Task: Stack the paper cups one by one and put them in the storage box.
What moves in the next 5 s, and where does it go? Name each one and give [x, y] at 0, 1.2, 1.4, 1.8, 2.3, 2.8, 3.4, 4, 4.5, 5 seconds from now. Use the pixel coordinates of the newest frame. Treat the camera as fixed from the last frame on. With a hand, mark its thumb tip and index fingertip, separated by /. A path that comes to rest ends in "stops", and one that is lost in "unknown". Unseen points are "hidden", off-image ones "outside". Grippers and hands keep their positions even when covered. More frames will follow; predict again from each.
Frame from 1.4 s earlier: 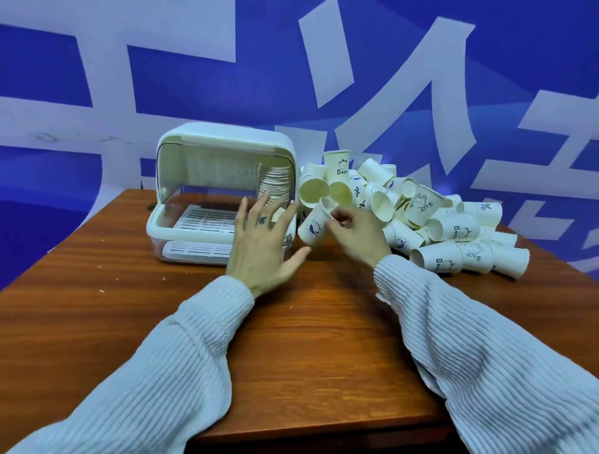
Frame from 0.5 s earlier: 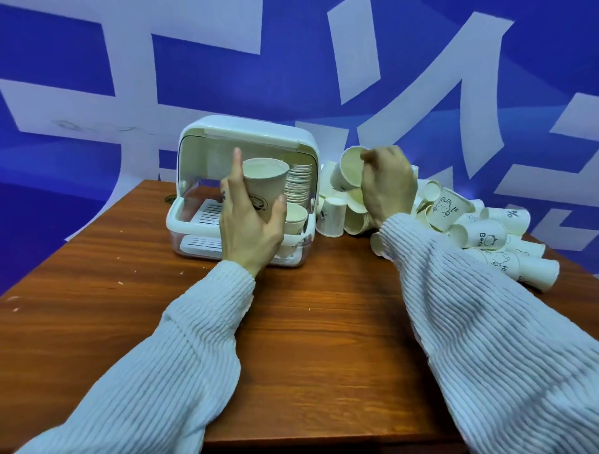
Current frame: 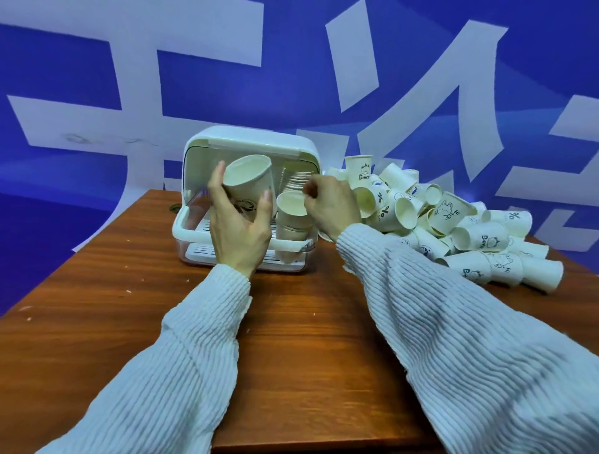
white paper cup with blue logo: [248, 183] [298, 221] [298, 221] [298, 221] [298, 221] [298, 221] hidden hidden hidden hidden
white paper cup with blue logo: hidden [331, 225] [330, 223] [349, 235] [335, 215] [248, 167] [277, 179] [300, 190] [296, 218] [296, 218]
paper cup with percent sign: hidden hidden hidden hidden [391, 246] [308, 181] [291, 218] [300, 221] hidden hidden
left hand: [267, 193]/[222, 164] [311, 239]/[297, 201] [310, 241]/[298, 203] [337, 265]/[341, 216] [333, 238]/[311, 201] [259, 178]/[210, 158] [270, 181]/[250, 156] [285, 196]/[289, 164] [316, 229]/[300, 202] [429, 267]/[421, 237]
right hand: [312, 197]/[304, 194] [337, 223]/[340, 218] [337, 232]/[341, 226] [371, 224]/[366, 223] [406, 230]/[399, 218] [335, 184]/[335, 174] [308, 230]/[293, 221] [316, 228]/[315, 217] [339, 243]/[342, 222] [480, 276]/[492, 253]

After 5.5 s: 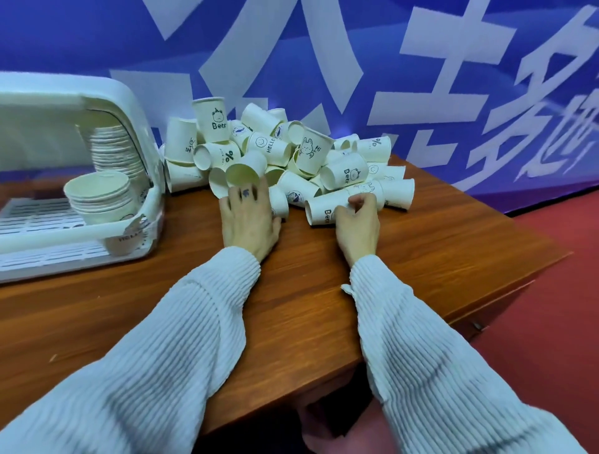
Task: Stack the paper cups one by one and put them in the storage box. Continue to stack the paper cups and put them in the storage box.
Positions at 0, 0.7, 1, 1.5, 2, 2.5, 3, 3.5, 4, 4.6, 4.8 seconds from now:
white paper cup with blue logo: [274, 201] [153, 172] outside outside [48, 185] [48, 185] [48, 185] [48, 185] [48, 185] hidden hidden
paper cup with bear print: [331, 208] [187, 178] outside [33, 190] hidden hidden hidden hidden hidden hidden hidden
paper cup with percent sign: hidden hidden [224, 187] [224, 187] [214, 210] [203, 234] [189, 253] [170, 244] [87, 214] outside outside
white paper cup with blue logo: [298, 190] [298, 190] [298, 190] [298, 190] [298, 190] [298, 190] [298, 190] [278, 196] [207, 160] [72, 174] [72, 178]
left hand: [277, 218]/[259, 183] [179, 180]/[124, 144] outside [37, 132]/outside [110, 179]/[58, 152] [211, 271]/[191, 197] [219, 275]/[187, 200] [199, 253]/[167, 219] [134, 214]/[88, 186] outside outside
right hand: [342, 209]/[349, 200] [239, 171]/[237, 169] [102, 137]/[97, 128] [107, 200]/[84, 191] [219, 191]/[215, 167] [229, 217]/[226, 213] [288, 200]/[289, 172] [277, 200]/[284, 186] [215, 164]/[220, 167] [76, 185]/[95, 188] [80, 210]/[96, 192]

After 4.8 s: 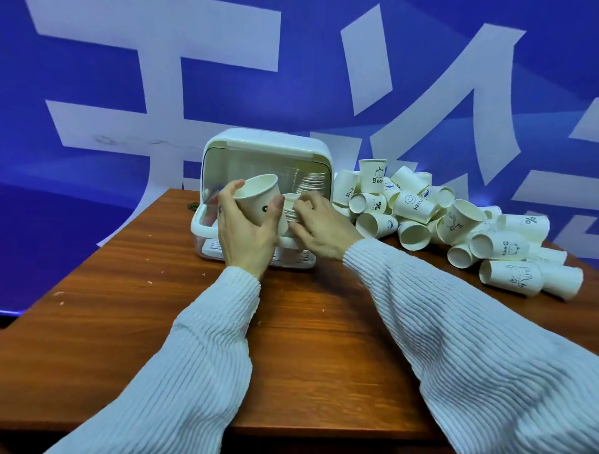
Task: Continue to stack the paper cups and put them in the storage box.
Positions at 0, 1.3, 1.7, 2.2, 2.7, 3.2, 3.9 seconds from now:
paper cup with percent sign: [258, 198] [305, 203] [305, 203] [305, 203] [305, 203] [305, 203] hidden
paper cup with Hi cartoon: [459, 221] [460, 225] [395, 278] [397, 279] [380, 259] [278, 202] [276, 154]
paper cup with bear print: [500, 245] [500, 245] [500, 245] [493, 247] [449, 230] [324, 163] [305, 196]
left hand: [280, 194]/[243, 182] [387, 280]/[385, 245] [401, 295]/[388, 233] [401, 295]/[390, 241] [387, 268]/[365, 221] [296, 207]/[253, 175] [298, 162]/[253, 133]
right hand: [291, 226]/[299, 215] [464, 228]/[456, 224] [404, 267]/[401, 254] [490, 236]/[520, 224] [434, 223]/[457, 218] [338, 174]/[342, 151] [317, 206]/[317, 175]

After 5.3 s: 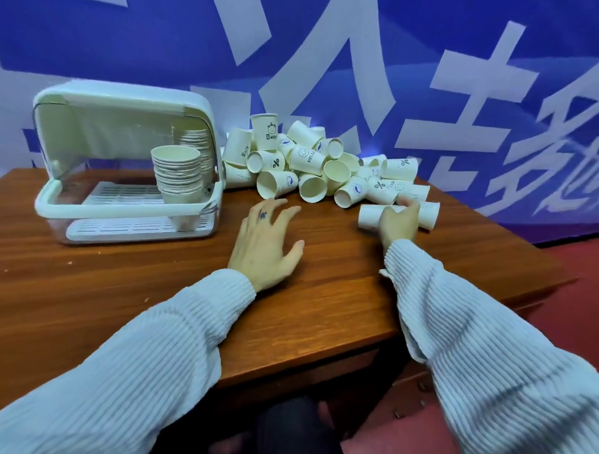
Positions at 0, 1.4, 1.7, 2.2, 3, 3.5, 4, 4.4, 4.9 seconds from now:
paper cup with Hi cartoon: [379, 218] outside hidden [81, 68] hidden hidden hidden hidden hidden
paper cup with Hello smiley: [424, 214] [189, 113] [164, 147] hidden hidden hidden hidden hidden hidden
stack of nested paper cups: [181, 187] [181, 187] [181, 187] [181, 170] [152, 165] [156, 147] [152, 155] stops
white paper cup with blue logo: [277, 183] [277, 183] [277, 183] [277, 183] [277, 183] [277, 183] [275, 182] [256, 208] [254, 228]
left hand: [303, 241]/[296, 206] [175, 172]/[118, 143] [129, 161]/[67, 136] [190, 129]/[148, 94] [171, 163]/[126, 137] [164, 141]/[138, 117] [242, 215]/[238, 191] [266, 235]/[253, 182] [270, 243]/[255, 195]
right hand: [383, 212]/[393, 200] [218, 118]/[209, 107] [183, 151]/[162, 146] [203, 160]/[201, 149] [216, 186]/[215, 168] [246, 185]/[245, 171] [272, 192]/[277, 182] [273, 199]/[273, 194] [276, 202]/[279, 205]

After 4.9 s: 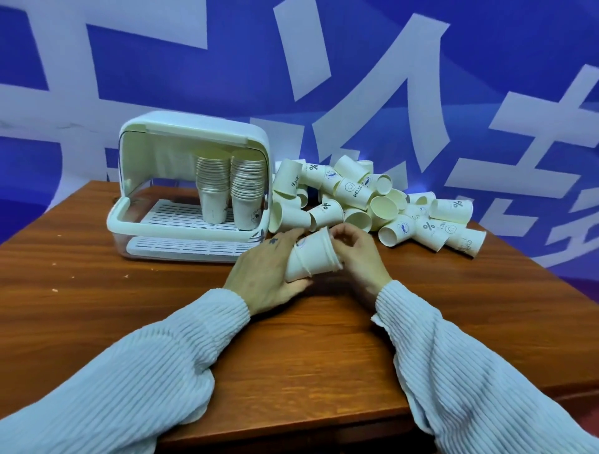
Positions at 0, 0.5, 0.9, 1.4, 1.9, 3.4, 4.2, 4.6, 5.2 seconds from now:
white paper cup with blue logo: [299, 262] [189, 194] [188, 195] [227, 171] hidden [240, 207] hidden hidden hidden
white paper cup: [322, 251] [273, 188] [241, 213] [240, 212] hidden hidden hidden hidden hidden
paper cup with bear print: [289, 218] [289, 218] [289, 218] [289, 218] [291, 230] [299, 245] [256, 223] [259, 226] [183, 188]
white paper cup: [357, 220] [357, 220] [357, 220] [357, 220] [357, 220] [357, 220] [332, 233] [330, 237] [241, 186]
left hand: [312, 279]/[302, 228] [212, 191]/[175, 171] [217, 202]/[178, 177] [246, 179]/[216, 149] [268, 226]/[255, 197] [293, 277]/[297, 208] [278, 236]/[239, 182] [280, 238]/[243, 184] [195, 188]/[152, 164]
right hand: [323, 237]/[325, 240] [301, 184]/[300, 183] [265, 203]/[263, 203] [291, 199]/[290, 200] [310, 231]/[312, 229] [324, 238]/[334, 231] [326, 236]/[342, 231] [343, 234]/[345, 228] [264, 177]/[262, 171]

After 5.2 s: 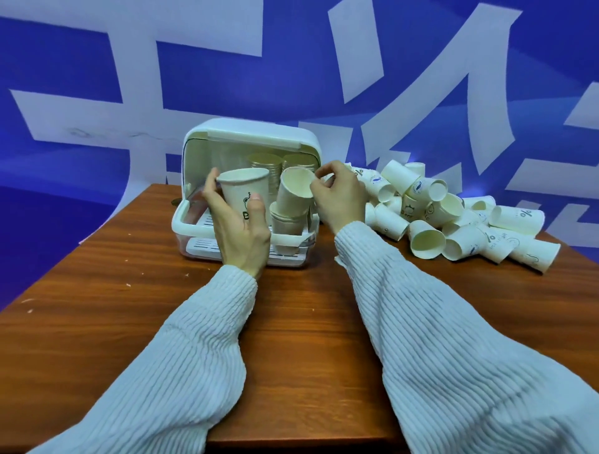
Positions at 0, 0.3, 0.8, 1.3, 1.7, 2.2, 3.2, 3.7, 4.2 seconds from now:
paper cup with bear print: [245, 194] [270, 196] [289, 203] stops
white paper cup: [295, 191] [295, 214] hidden hidden hidden hidden hidden hidden hidden
paper cup with percent sign: [364, 216] [364, 216] [364, 216] [357, 218] [346, 219] [354, 240] [349, 232] [338, 224] [253, 187]
paper cup with bear print: [427, 240] [427, 240] [427, 240] [427, 240] [427, 240] [427, 240] [424, 241] [432, 235] [331, 169]
left hand: [255, 194]/[216, 170] [281, 200]/[245, 173] [303, 207]/[281, 189] [332, 243]/[321, 205] [333, 248]/[325, 211] [328, 256]/[342, 216] [334, 256]/[330, 211] [331, 249]/[318, 204] [273, 201]/[233, 182]
right hand: [317, 181]/[315, 176] [303, 202]/[300, 204] [314, 216]/[315, 204] [361, 223]/[373, 201] [360, 224]/[366, 211] [351, 248]/[360, 225] [439, 234]/[435, 227] [455, 236]/[456, 234] [354, 172]/[361, 165]

